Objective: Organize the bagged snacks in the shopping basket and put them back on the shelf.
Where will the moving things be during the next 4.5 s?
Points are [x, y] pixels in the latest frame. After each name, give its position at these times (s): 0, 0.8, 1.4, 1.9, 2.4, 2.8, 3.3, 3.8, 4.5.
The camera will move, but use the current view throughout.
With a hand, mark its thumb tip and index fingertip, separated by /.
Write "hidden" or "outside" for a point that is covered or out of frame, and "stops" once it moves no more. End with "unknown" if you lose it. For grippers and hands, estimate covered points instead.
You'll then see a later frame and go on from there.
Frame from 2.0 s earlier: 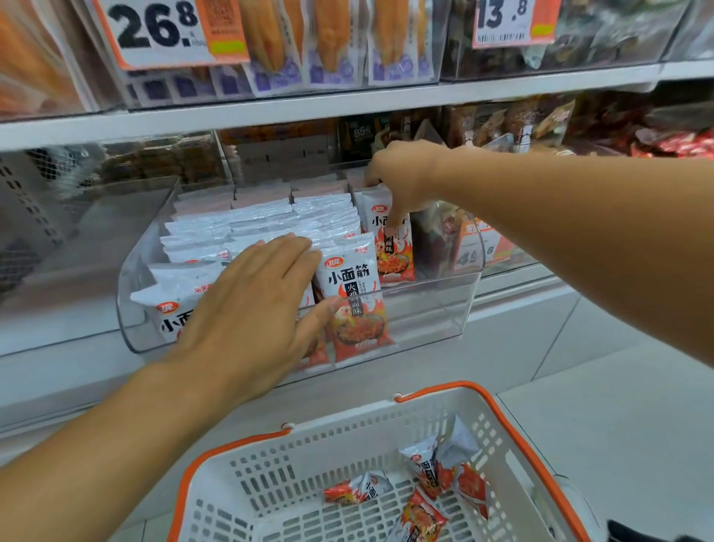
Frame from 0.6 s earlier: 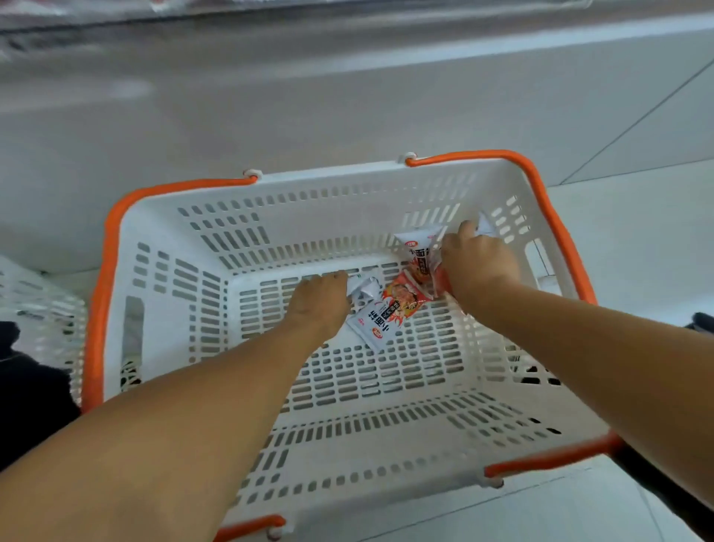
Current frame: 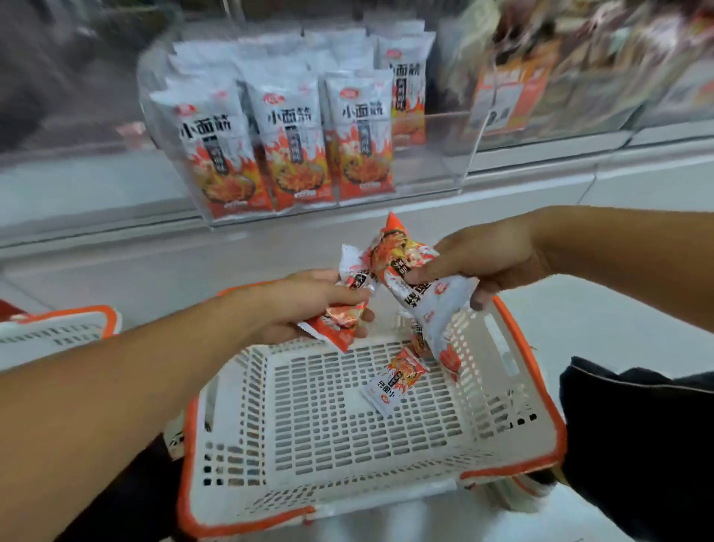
white and orange snack packet: [344, 307] [332, 201] [362, 178] [333, 291] [330, 277] [353, 190] [383, 76] outside [397, 26]
white and orange snack packet: [415, 279] [397, 237] [393, 234] [389, 250] [372, 243] [380, 251] [397, 223] outside [417, 96]
left hand: [373, 296]/[369, 296] [371, 206]/[384, 216] [404, 289]/[405, 233] [369, 303]/[370, 271] [393, 282]/[388, 273] [394, 267]/[397, 275] [427, 264]/[393, 244] [394, 130]/[366, 71] [348, 175]/[338, 114]
right hand: [406, 284]/[422, 309] [398, 238]/[384, 210] [396, 217]/[399, 198] [395, 197]/[395, 213] [393, 222]/[385, 220] [417, 247]/[392, 222] [415, 214]/[397, 202] [489, 15]/outside [419, 92]/[404, 10]

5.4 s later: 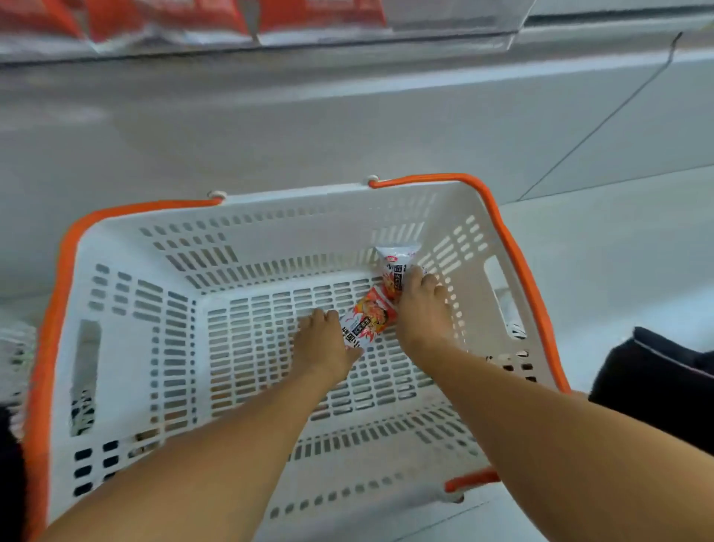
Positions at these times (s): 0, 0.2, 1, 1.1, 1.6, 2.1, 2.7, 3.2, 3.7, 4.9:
white and orange snack packet: [366, 317] [365, 316] [286, 259] [215, 219] [287, 159] outside outside [391, 3] [490, 16] outside
white and orange snack packet: [411, 288] [407, 285] [398, 98] hidden hidden hidden hidden hidden hidden hidden
left hand: [363, 346]/[331, 317] [358, 343]/[331, 306] [300, 298]/[329, 238] [251, 291]/[326, 176] [280, 231]/[334, 154] outside unknown
right hand: [419, 312]/[419, 271] [402, 320]/[415, 294] [392, 185]/[358, 120] [458, 126]/outside [397, 178]/outside [368, 171]/[379, 82] [349, 211]/[348, 107] unknown

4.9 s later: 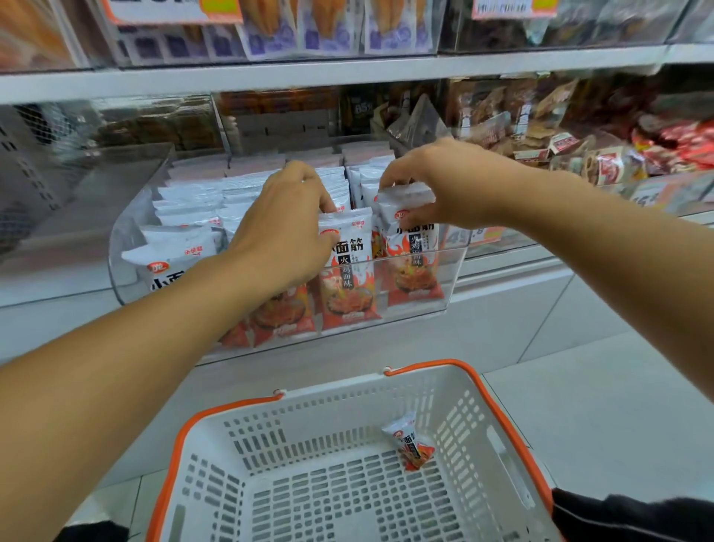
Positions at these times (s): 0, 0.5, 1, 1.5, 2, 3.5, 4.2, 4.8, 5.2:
white and orange snack packet: [408, 441] [408, 441] [408, 438] [372, 384] [354, 370] [410, 254] [380, 221] stops
clear bin of snack packets: [296, 251] [296, 251] [296, 251] [296, 251] [296, 251] [296, 251] [304, 241] [311, 234] [306, 208]
left hand: [337, 229]/[328, 211] [405, 326]/[393, 319] [350, 503]/[341, 496] [396, 443]/[383, 429] [392, 524]/[371, 504] [333, 224]/[329, 188] [329, 232]/[324, 208] [242, 277]/[242, 268] [220, 233]/[241, 226]
right hand: [400, 224]/[381, 186] [453, 463]/[449, 455] [404, 452]/[411, 444] [357, 414]/[360, 411] [344, 373]/[341, 357] [406, 235]/[399, 206] [355, 268]/[352, 246] [374, 254]/[366, 258] [370, 215]/[362, 218]

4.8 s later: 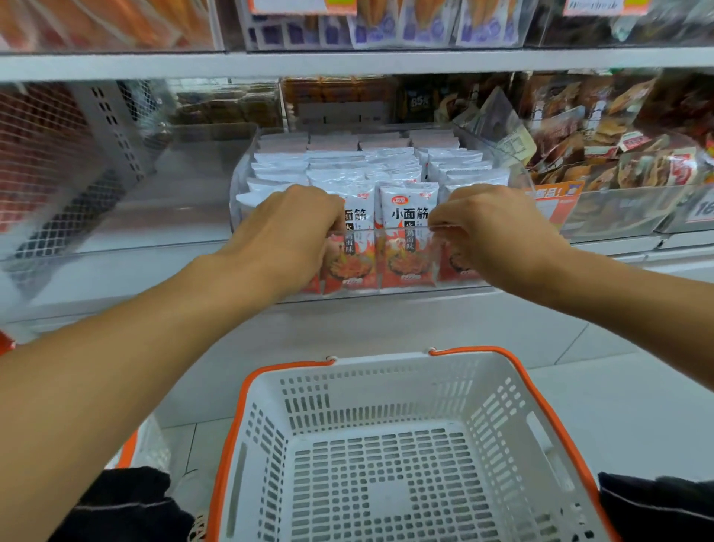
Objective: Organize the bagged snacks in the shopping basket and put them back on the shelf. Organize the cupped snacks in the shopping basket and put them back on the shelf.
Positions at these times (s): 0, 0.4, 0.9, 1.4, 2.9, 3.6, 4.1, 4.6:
clear bin of snack packets: [379, 212] [371, 191] [371, 193] [377, 194] stops
white basket with orange handles: [390, 458] [390, 458] [390, 458] [390, 458] [537, 432] [426, 382] stops
white basket of snack cups: [139, 447] [139, 447] [139, 447] [139, 447] [139, 447] outside [96, 527] [127, 526]
left hand: [329, 241]/[331, 232] [308, 202]/[326, 198] [314, 215]/[326, 213] [293, 377]/[287, 356] [333, 458]/[331, 461] outside [322, 528]/[304, 518] [60, 432]/[67, 399]
right hand: [449, 230]/[440, 234] [442, 197]/[433, 199] [438, 216]/[437, 220] [353, 371]/[354, 353] [389, 398]/[399, 378] [126, 466]/[135, 430] [296, 431]/[299, 401] [158, 359]/[177, 320]

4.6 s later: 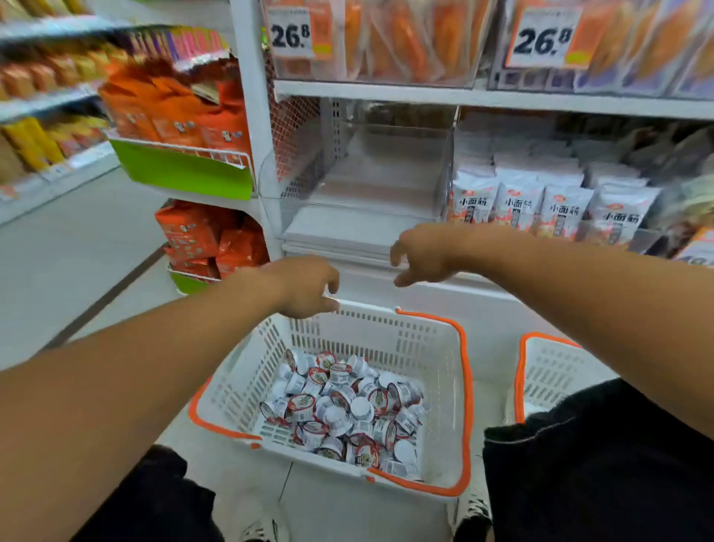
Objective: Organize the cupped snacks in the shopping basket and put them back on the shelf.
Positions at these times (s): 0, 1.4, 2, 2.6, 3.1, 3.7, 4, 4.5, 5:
clear plastic shelf bin: [368, 190] [355, 203] stops
small red-rimmed snack cup: hidden hidden hidden [369, 384] [333, 194] [310, 193] stops
small red-rimmed snack cup: hidden hidden hidden [388, 382] [371, 205] [333, 201] [351, 199] stops
pair of red-rimmed snack cups: hidden hidden hidden [328, 365] [279, 193] [291, 200] [302, 201] stops
left hand: [340, 302]/[334, 288] [290, 247]/[277, 250] [322, 418]/[287, 391] [330, 378]/[316, 355] [304, 213]/[290, 194] [309, 209]/[291, 180] [321, 206]/[300, 186] [317, 206]/[295, 189] [318, 208]/[295, 190]
right hand: [395, 280]/[399, 262] [322, 278]/[341, 280] [368, 407]/[390, 392] [361, 377]/[362, 381] [326, 184]/[322, 186] [310, 184]/[314, 184] [339, 191]/[341, 193] [315, 197]/[323, 198] [336, 201]/[351, 194]

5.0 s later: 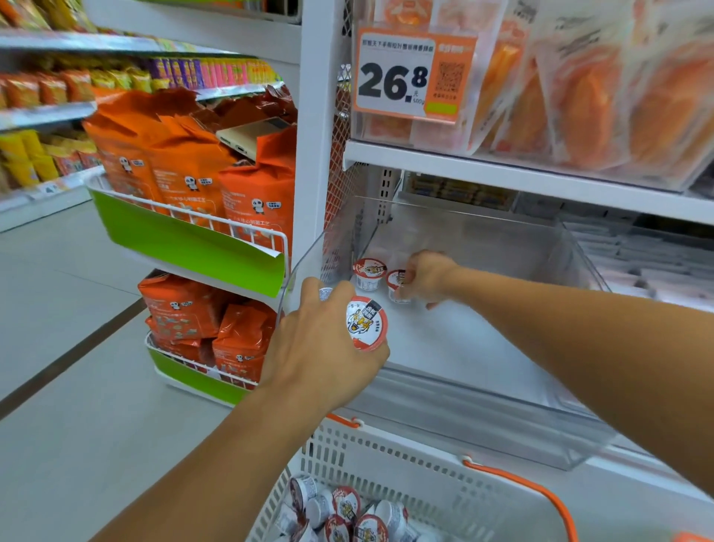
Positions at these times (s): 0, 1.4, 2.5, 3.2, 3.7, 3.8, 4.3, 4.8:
pair of red-rimmed snack cups: [360, 320] [376, 306] [454, 292] [444, 289] [458, 312] [458, 312] hidden hidden
left hand: [394, 339]/[358, 304] [375, 303]/[362, 283] [390, 323]/[379, 326] [392, 322]/[381, 324] [387, 404]/[363, 430] [368, 524]/[351, 518] outside/[313, 540] outside
right hand: [394, 297]/[413, 286] [397, 271]/[402, 284] [411, 316]/[423, 275] [415, 307]/[433, 282] [445, 484]/[423, 455] outside outside outside

